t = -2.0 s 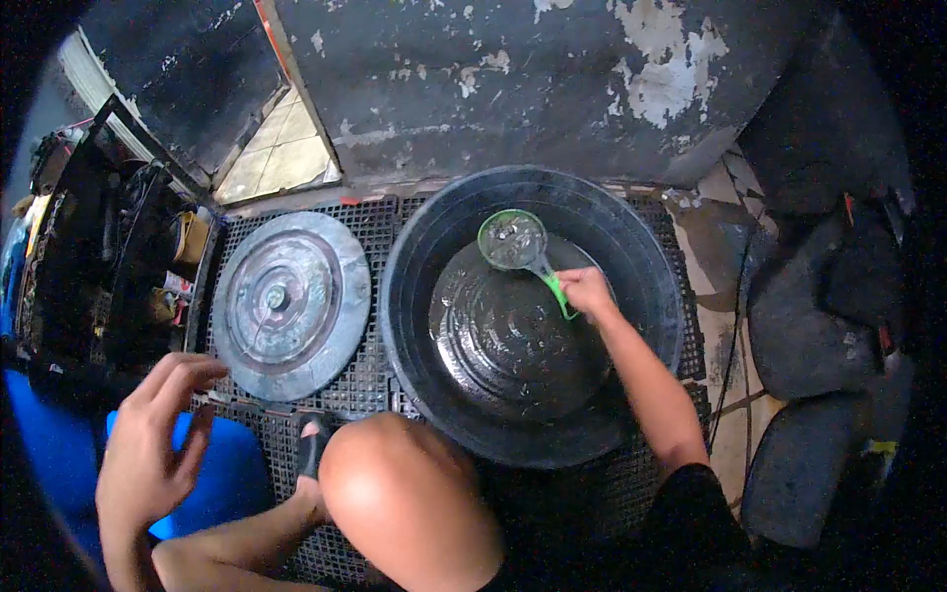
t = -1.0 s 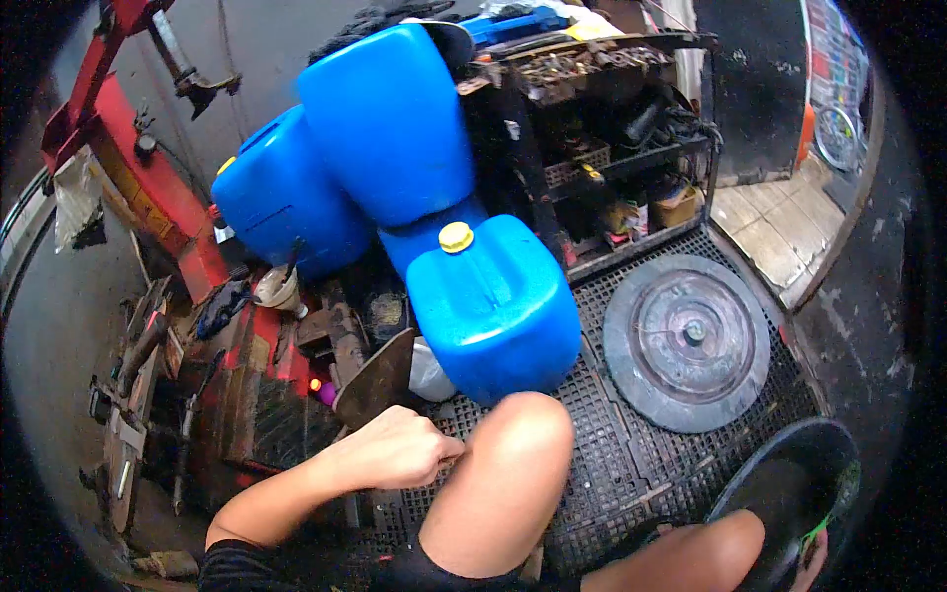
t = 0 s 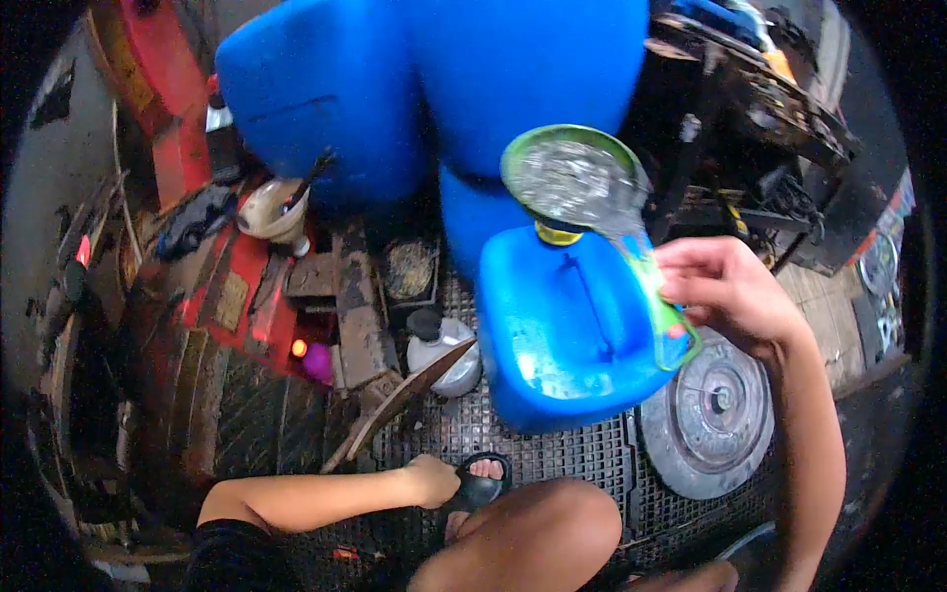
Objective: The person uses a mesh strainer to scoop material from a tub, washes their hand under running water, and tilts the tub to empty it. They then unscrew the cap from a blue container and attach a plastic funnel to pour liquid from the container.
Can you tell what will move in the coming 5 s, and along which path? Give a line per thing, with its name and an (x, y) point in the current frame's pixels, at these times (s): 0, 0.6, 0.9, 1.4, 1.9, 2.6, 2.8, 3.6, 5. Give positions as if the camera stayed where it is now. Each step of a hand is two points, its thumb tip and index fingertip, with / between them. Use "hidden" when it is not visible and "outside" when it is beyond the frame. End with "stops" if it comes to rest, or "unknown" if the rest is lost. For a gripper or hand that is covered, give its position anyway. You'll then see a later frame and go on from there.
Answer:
green-handled mesh strainer: (592, 200) (388, 232) (397, 232) (400, 238) (402, 238) (747, 310) (713, 470) (599, 483) (599, 483)
left hand: (435, 502)/(429, 500) (451, 501)/(452, 501) (457, 500)/(459, 498) (459, 500)/(462, 496) (456, 504)/(460, 498) (429, 506)/(423, 500) (428, 496)/(429, 492) (423, 498)/(419, 496) unknown
right hand: (667, 288)/(650, 274) (419, 259)/(417, 253) (419, 261)/(413, 260) (410, 270)/(407, 270) (407, 261)/(408, 262) (799, 392)/(793, 380) (757, 511)/(750, 499) (691, 395)/(700, 407) unknown

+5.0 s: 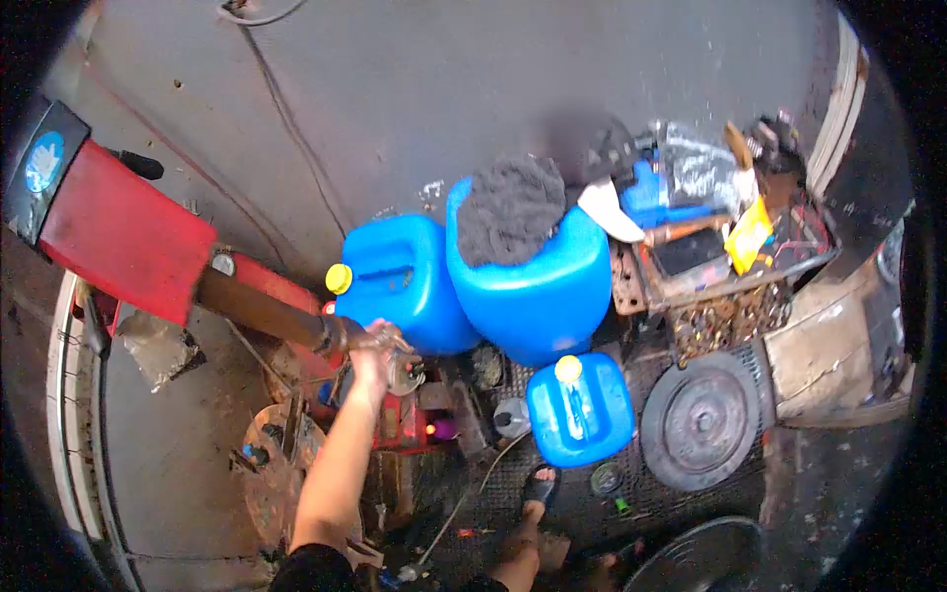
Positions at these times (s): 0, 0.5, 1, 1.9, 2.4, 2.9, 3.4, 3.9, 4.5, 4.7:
blue plastic jerrycan: (402, 284) (402, 284) (394, 285) (365, 288) (363, 335) (379, 384) (409, 443) (443, 481) (549, 534) (607, 562)
yellow screw cap: (339, 278) (339, 278) (339, 278) (286, 283) (290, 315) (295, 351) (338, 377) (395, 411) (567, 466) (627, 486)

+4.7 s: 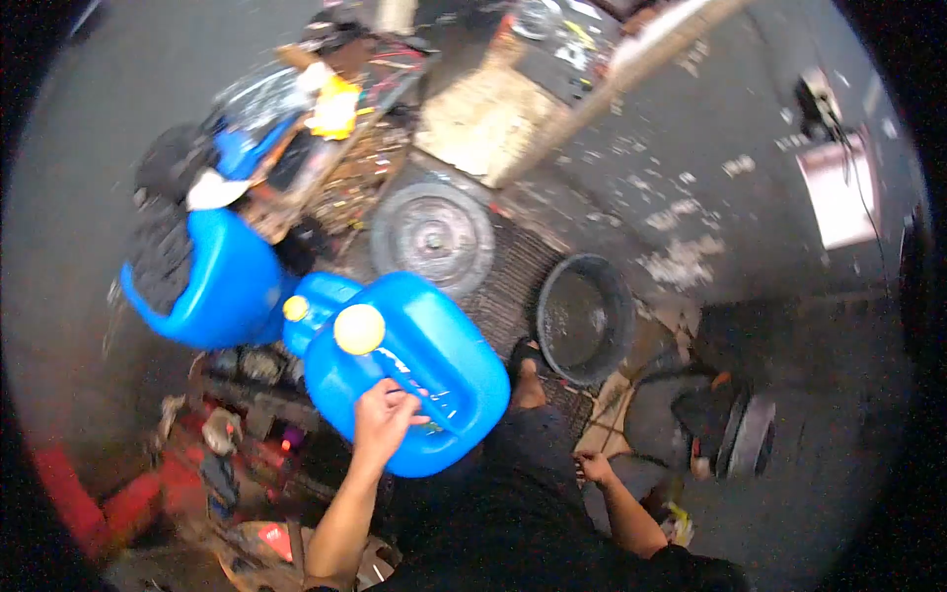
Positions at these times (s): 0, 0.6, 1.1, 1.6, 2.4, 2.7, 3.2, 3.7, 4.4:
blue plastic jerrycan: (407, 374) (570, 307) (568, 299) (551, 299) (543, 301) (555, 306) (557, 302) (549, 296) (564, 300)
yellow screw cap: (360, 329) (550, 269) (562, 271) (558, 276) (551, 275) (563, 280) (573, 279) stops
left hand: (418, 397)/(417, 389) (565, 314)/(560, 323) (567, 302)/(557, 306) (557, 308)/(547, 302) (550, 298)/(539, 301) (560, 304)/(549, 305) (569, 304)/(558, 302) (569, 297)/(559, 295) (570, 279)/(573, 264)
right hand: (576, 455)/(571, 458) (612, 404)/(615, 394) (612, 415)/(612, 407) (597, 370)/(597, 365) (543, 318)/(547, 314) (554, 321)/(557, 317) (558, 314)/(561, 311) (555, 312)/(558, 307) (564, 311)/(565, 312)

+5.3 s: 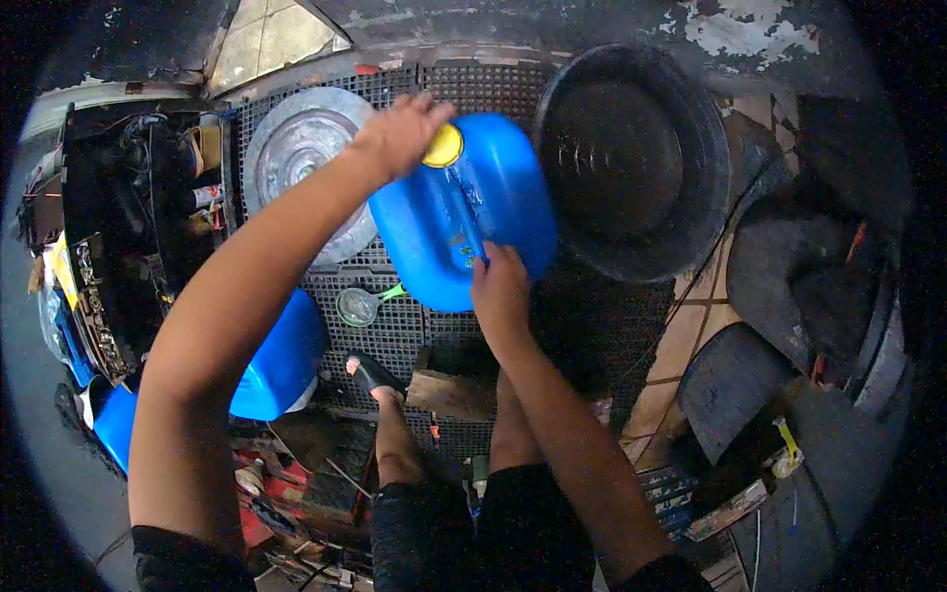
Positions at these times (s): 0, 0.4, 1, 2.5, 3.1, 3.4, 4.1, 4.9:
blue plastic jerrycan: (463, 212) (471, 209) (473, 208) (484, 188) stops
yellow screw cap: (441, 144) (450, 140) (451, 142) (234, 384) stops
dark bottle with red top: hidden hidden hidden (195, 463) hidden hidden (230, 413) (220, 467)
left hand: (410, 133)/(422, 109) (441, 148)/(432, 118) (443, 157)/(444, 111) (231, 426)/(226, 428) (217, 433)/(224, 435) (221, 420)/(214, 424) (222, 407)/(213, 411) (216, 482)/(212, 484)
right hand: (477, 259)/(484, 253) (482, 272)/(490, 264) (483, 271)/(489, 266) (422, 408)/(411, 400) (386, 431)/(384, 412) (399, 446)/(401, 430) (402, 451)/(404, 434) (418, 440)/(421, 419)

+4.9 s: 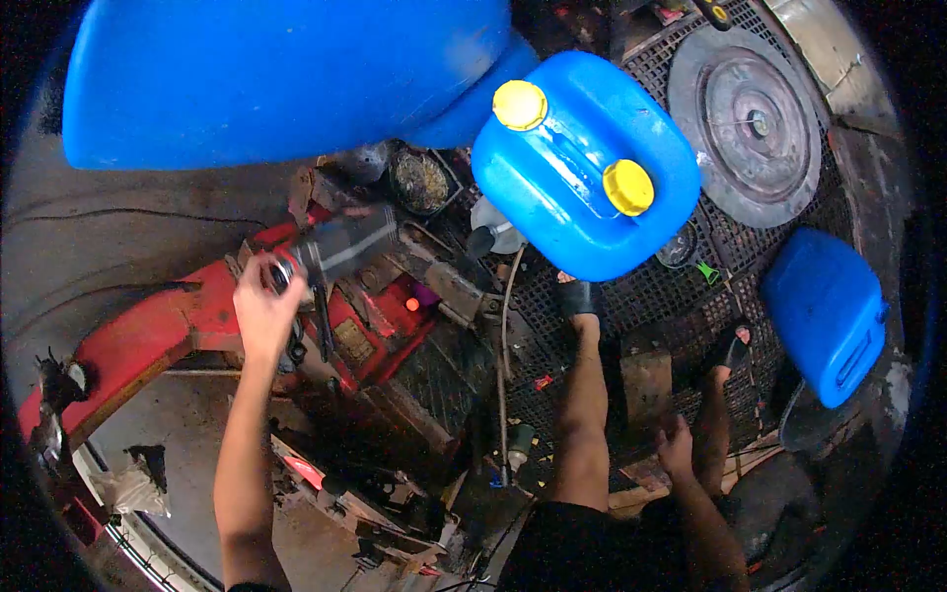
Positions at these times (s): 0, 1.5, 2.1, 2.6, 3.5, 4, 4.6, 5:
dark bottle with red top: (340, 247) (383, 163) hidden hidden hidden hidden hidden hidden
clear cut-bottle plastic funnel: (360, 160) hidden hidden hidden hidden hidden (601, 310) hidden
left hand: (299, 271)/(277, 263) (403, 188)/(387, 190) (371, 155)/(363, 145) (331, 158)/(321, 145) (372, 147)/(366, 131) (329, 187)/(326, 170) (514, 392)/(504, 402) (840, 495)/(862, 475)
right hand: (659, 435)/(675, 416) (689, 406)/(703, 385) (653, 421)/(663, 409) (647, 408)/(651, 397) (655, 409)/(654, 400) (669, 402)/(672, 390) (706, 430)/(705, 426) (716, 458)/(713, 454)

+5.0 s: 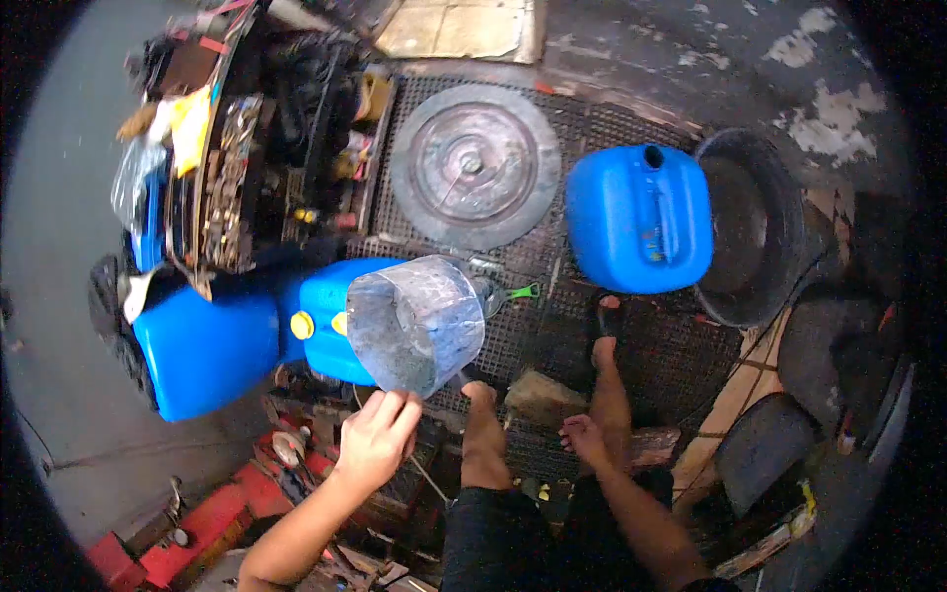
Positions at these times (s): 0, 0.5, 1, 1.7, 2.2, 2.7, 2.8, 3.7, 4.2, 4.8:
blue plastic jerrycan: (639, 219) (639, 219) (639, 219) (639, 219) (639, 219) (639, 219) (627, 207) (637, 171) (631, 166) (646, 161)
clear cut-bottle plastic funnel: (417, 323) (708, 142) (725, 154) (732, 166) (726, 130) (734, 128) (735, 131) (724, 105) (718, 92) (724, 56)
left hand: (409, 422)/(414, 399) (682, 199)/(695, 186) (704, 199)/(716, 191) (704, 209)/(717, 199) (701, 148)/(704, 127) (711, 127)/(722, 120) (711, 138)/(726, 133) (685, 89)/(692, 83) (693, 81)/(702, 73) (705, 82)/(713, 69)
right hand: (567, 424)/(566, 421) (589, 405)/(587, 402) (604, 401)/(601, 399) (606, 404)/(603, 402) (603, 403)/(600, 401) (689, 248)/(699, 238) (670, 229)/(679, 220) (651, 163)/(660, 170) (647, 157)/(654, 161) (661, 131)/(657, 146)

